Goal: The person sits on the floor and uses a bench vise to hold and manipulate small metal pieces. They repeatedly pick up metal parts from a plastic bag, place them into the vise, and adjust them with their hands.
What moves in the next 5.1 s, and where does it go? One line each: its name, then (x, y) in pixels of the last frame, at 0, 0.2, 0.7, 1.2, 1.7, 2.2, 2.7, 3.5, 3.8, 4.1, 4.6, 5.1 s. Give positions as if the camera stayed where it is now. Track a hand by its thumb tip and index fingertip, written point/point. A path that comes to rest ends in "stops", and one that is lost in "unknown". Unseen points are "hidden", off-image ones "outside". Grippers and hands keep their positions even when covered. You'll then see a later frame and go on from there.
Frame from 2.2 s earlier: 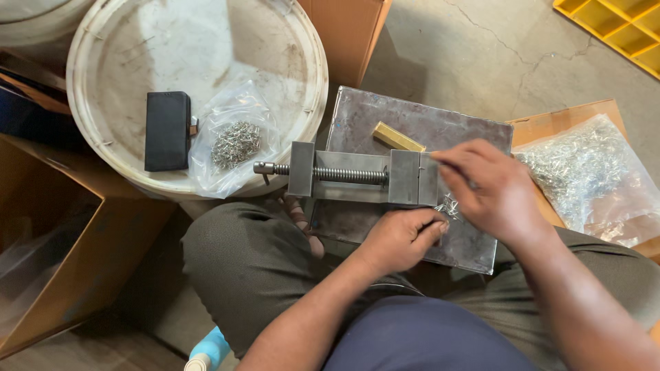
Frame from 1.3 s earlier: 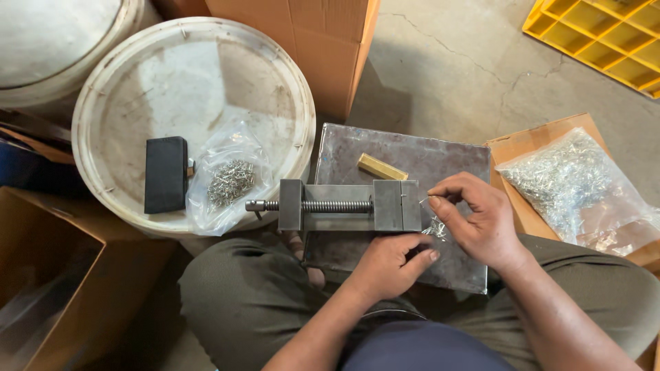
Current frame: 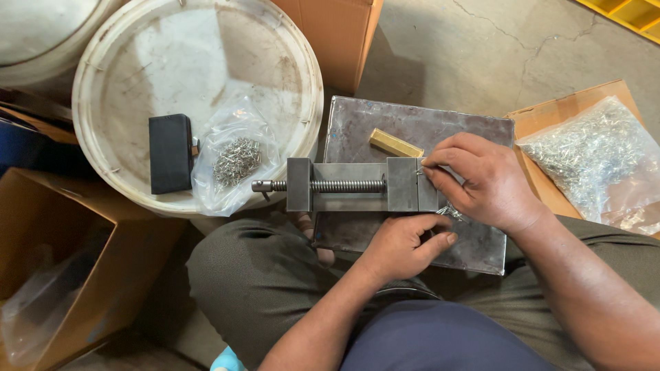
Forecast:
small bent metal pin: (420, 168) (419, 169) (430, 186) (440, 202) (449, 217) (453, 230) (424, 170) (419, 167) stops
left hand: (452, 239)/(450, 227) (452, 239)/(448, 228) (451, 235)/(446, 227) (453, 235)/(447, 227) (454, 238)/(455, 228) (452, 241)/(449, 240) (453, 241)/(451, 228) (446, 233)/(445, 229) (447, 233)/(441, 233) (448, 233)/(440, 234) (450, 230)/(445, 212) (453, 222)/(449, 219)
right hand: (430, 173)/(429, 162) (430, 178)/(425, 164) (437, 178)/(435, 168) (444, 175)/(442, 168) (458, 223)/(461, 216) (463, 237)/(463, 230) (436, 170)/(441, 162) (470, 169)/(469, 159) (474, 203)/(474, 193) (465, 203)/(456, 193) (466, 210)/(466, 201) (458, 220)/(460, 214)

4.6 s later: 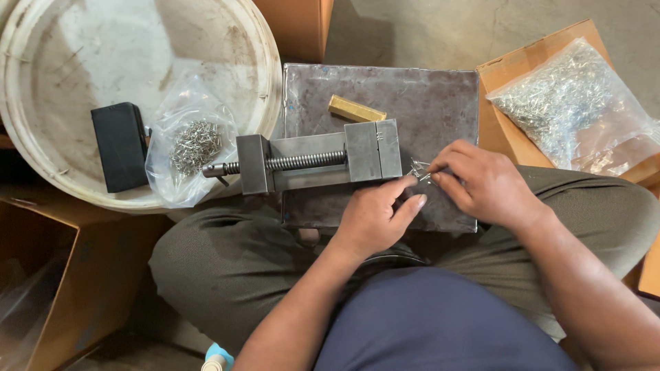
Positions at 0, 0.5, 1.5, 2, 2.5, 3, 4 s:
small bent metal pin: (426, 176) (421, 186) (425, 191) (420, 149) (381, 140) (380, 137) (415, 154)
left hand: (420, 201)/(416, 183) (423, 192)/(419, 190) (421, 198)/(418, 195) (419, 201)/(417, 196) (417, 203)/(415, 200) (417, 202)/(416, 198) (422, 209)/(420, 190)
right hand: (436, 179)/(436, 169) (430, 190)/(431, 183) (435, 198)/(436, 192) (432, 153)/(436, 146) (393, 138)/(395, 128) (394, 140)/(392, 130) (428, 156)/(428, 149)

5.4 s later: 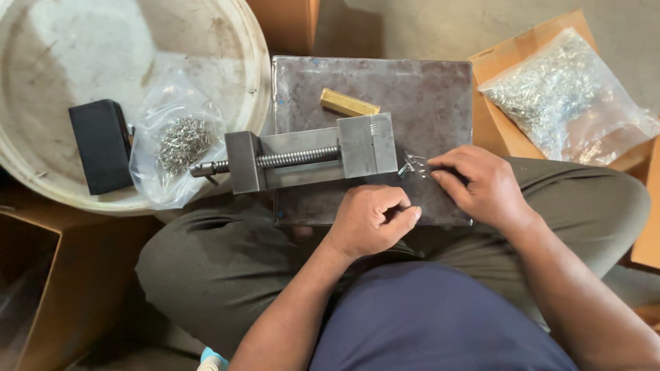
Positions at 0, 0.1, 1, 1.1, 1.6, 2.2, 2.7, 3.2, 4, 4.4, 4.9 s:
small bent metal pin: hidden hidden (421, 172) (425, 170) (419, 192) (415, 195) (408, 156) (376, 143) (411, 196) (416, 178) (379, 142)
left hand: (416, 213)/(403, 215) (415, 213)/(404, 214) (415, 205)/(408, 200) (415, 203)/(411, 190) (415, 198)/(413, 191) (410, 201)/(410, 200) (413, 206)/(410, 205) (413, 205)/(408, 207) (408, 201)/(410, 210) (408, 201)/(414, 202) (416, 210)/(416, 200)
right hand: (437, 174)/(436, 163) (433, 180)/(433, 165) (429, 176)/(433, 167) (435, 176)/(435, 169) (430, 187)/(425, 191) (427, 202)/(427, 193) (424, 159)/(426, 152) (387, 146)/(389, 138) (424, 208)/(421, 195) (425, 181)/(428, 177) (392, 140)/(398, 134)

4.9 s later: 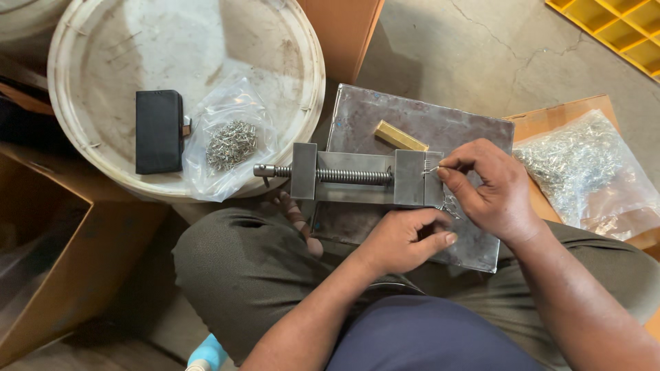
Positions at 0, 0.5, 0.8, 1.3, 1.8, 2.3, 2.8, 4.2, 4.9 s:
small bent metal pin: hidden hidden hidden hidden hidden (453, 205) (459, 214) (432, 159) (427, 156)
left hand: (452, 239)/(450, 229) (454, 241)/(452, 229) (454, 242)/(453, 228) (452, 239)/(446, 238) (446, 240)/(435, 243) (448, 240)/(437, 242) (458, 239)/(451, 220) (451, 240)/(447, 226) (449, 242)/(448, 228)
right hand: (443, 170)/(450, 166) (441, 172)/(448, 167) (440, 171)/(447, 167) (457, 174)/(460, 165) (466, 218)/(468, 208) (460, 214)/(461, 207) (470, 213)/(466, 208) (444, 161)/(446, 153) (436, 158)/(439, 150)

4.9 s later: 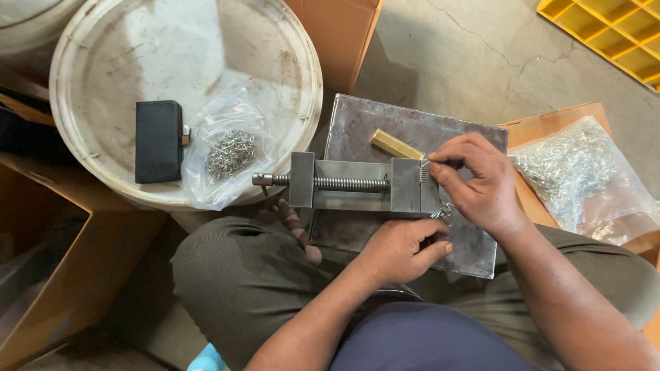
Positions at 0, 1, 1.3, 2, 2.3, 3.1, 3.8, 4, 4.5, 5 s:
small bent metal pin: hidden hidden (446, 200) (448, 219) (449, 226) (429, 177) (424, 176) hidden hidden hidden
left hand: (449, 249)/(447, 235) (448, 242)/(444, 239) (449, 242)/(446, 240) (455, 234)/(453, 226) (450, 234)/(445, 234) (450, 243)/(446, 231) (448, 244)/(446, 235) (448, 242)/(444, 239) (433, 247)/(426, 250) (437, 249)/(429, 250)
right hand: (435, 166)/(437, 158) (461, 203)/(460, 193) (456, 205)/(452, 195) (455, 220)/(458, 215) (459, 226)/(455, 219) (448, 178)/(449, 172) (435, 172)/(434, 161) (458, 174)/(457, 162) (453, 234)/(454, 225) (440, 231)/(442, 221)

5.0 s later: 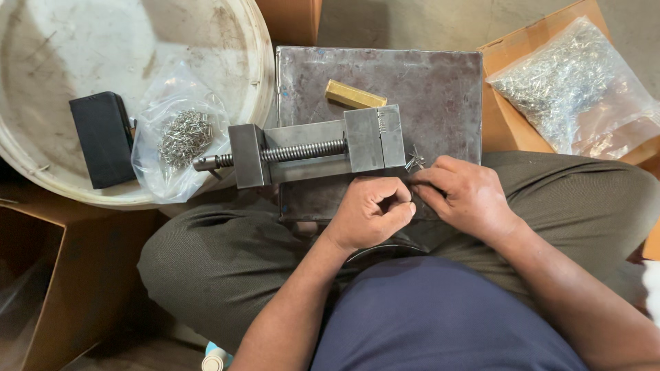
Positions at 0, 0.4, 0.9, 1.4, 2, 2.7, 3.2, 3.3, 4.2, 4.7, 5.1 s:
small bent metal pin: (409, 183) (424, 188) (423, 194) (430, 165) (379, 124) hidden hidden hidden hidden hidden hidden
small bent metal pin: hidden hidden hidden hidden hidden hidden (421, 173) (420, 173) (422, 185) (383, 143) (381, 139)
left hand: (411, 210)/(402, 212) (424, 201)/(420, 195) (422, 208)/(416, 207) (420, 208)/(416, 193) (419, 212)/(416, 201) (417, 215)/(408, 213) (419, 212)/(406, 212) (419, 210)/(409, 207) (414, 197)/(416, 187) (419, 207)/(415, 191) (420, 209)/(416, 193)
right hand: (415, 189)/(416, 178) (434, 187)/(438, 183) (433, 192)/(436, 186) (438, 170)/(438, 162) (390, 124)/(391, 117) (439, 135)/(438, 127) (429, 180)/(428, 173) (429, 181)/(431, 174) (431, 190)/(432, 181) (395, 142)/(397, 136) (394, 138)/(394, 133)

